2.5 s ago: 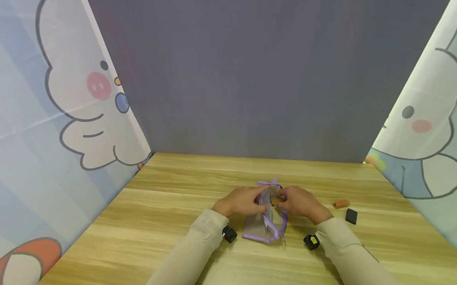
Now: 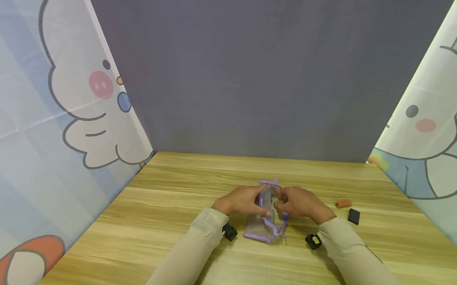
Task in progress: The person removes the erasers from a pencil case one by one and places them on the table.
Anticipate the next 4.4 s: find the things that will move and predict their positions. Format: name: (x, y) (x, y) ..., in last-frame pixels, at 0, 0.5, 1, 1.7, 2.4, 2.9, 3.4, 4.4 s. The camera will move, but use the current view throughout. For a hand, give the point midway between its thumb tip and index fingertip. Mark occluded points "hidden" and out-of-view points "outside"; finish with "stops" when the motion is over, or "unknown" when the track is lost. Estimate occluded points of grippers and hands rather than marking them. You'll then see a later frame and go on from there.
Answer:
yellow-sleeved eraser: (276, 202) (276, 201) (276, 200) (276, 199) (279, 197) (280, 196) (284, 196) (291, 192)
right hand: (280, 209) (279, 207) (280, 205) (280, 202) (282, 199) (284, 199) (287, 200) (295, 197)

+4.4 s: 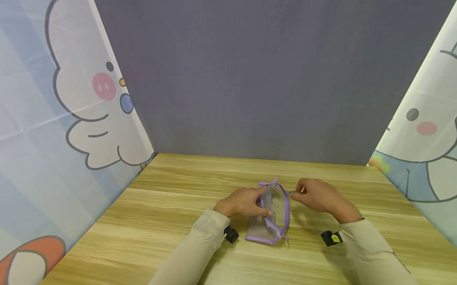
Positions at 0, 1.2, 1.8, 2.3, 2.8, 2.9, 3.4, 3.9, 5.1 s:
yellow-sleeved eraser: (292, 194) (296, 192) (299, 197) (303, 202) (307, 205) (309, 206) (313, 209) (319, 212) (329, 209)
right hand: (297, 199) (301, 199) (303, 203) (307, 208) (312, 212) (314, 211) (317, 216) (324, 219) (335, 212)

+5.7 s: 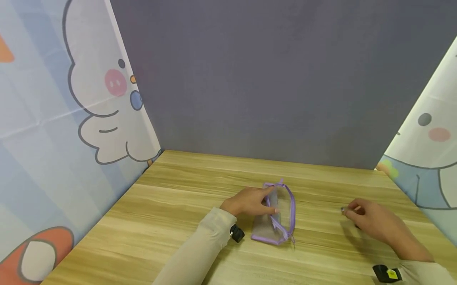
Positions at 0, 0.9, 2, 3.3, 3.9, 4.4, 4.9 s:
yellow-sleeved eraser: (345, 210) (347, 214) (355, 218) hidden (354, 230) stops
right hand: (350, 212) (352, 217) (362, 220) unknown

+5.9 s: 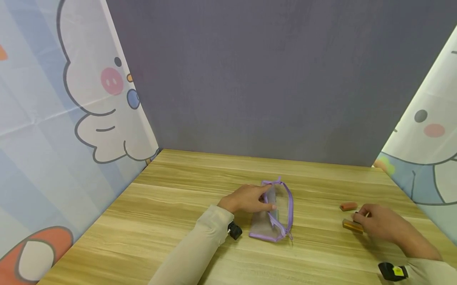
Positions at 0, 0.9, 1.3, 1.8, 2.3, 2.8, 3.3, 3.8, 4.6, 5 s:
right hand: (361, 222) (354, 214) (352, 214) (345, 213) (335, 214) (315, 211) (304, 208) (296, 207) (286, 201) (285, 202)

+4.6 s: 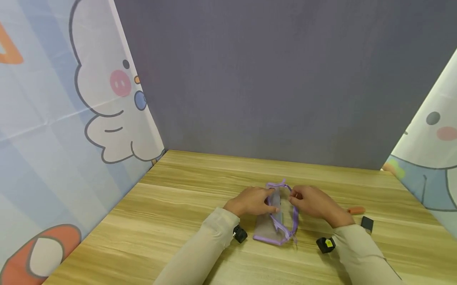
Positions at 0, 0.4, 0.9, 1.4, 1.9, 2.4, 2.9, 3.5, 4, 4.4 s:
left hand: (279, 203) (278, 203) (275, 202) (274, 202) (274, 203) (274, 210) (271, 219) (269, 219) (267, 216) (266, 215)
right hand: (292, 203) (291, 205) (286, 208) (282, 215) (279, 220) (279, 225) (278, 228) stops

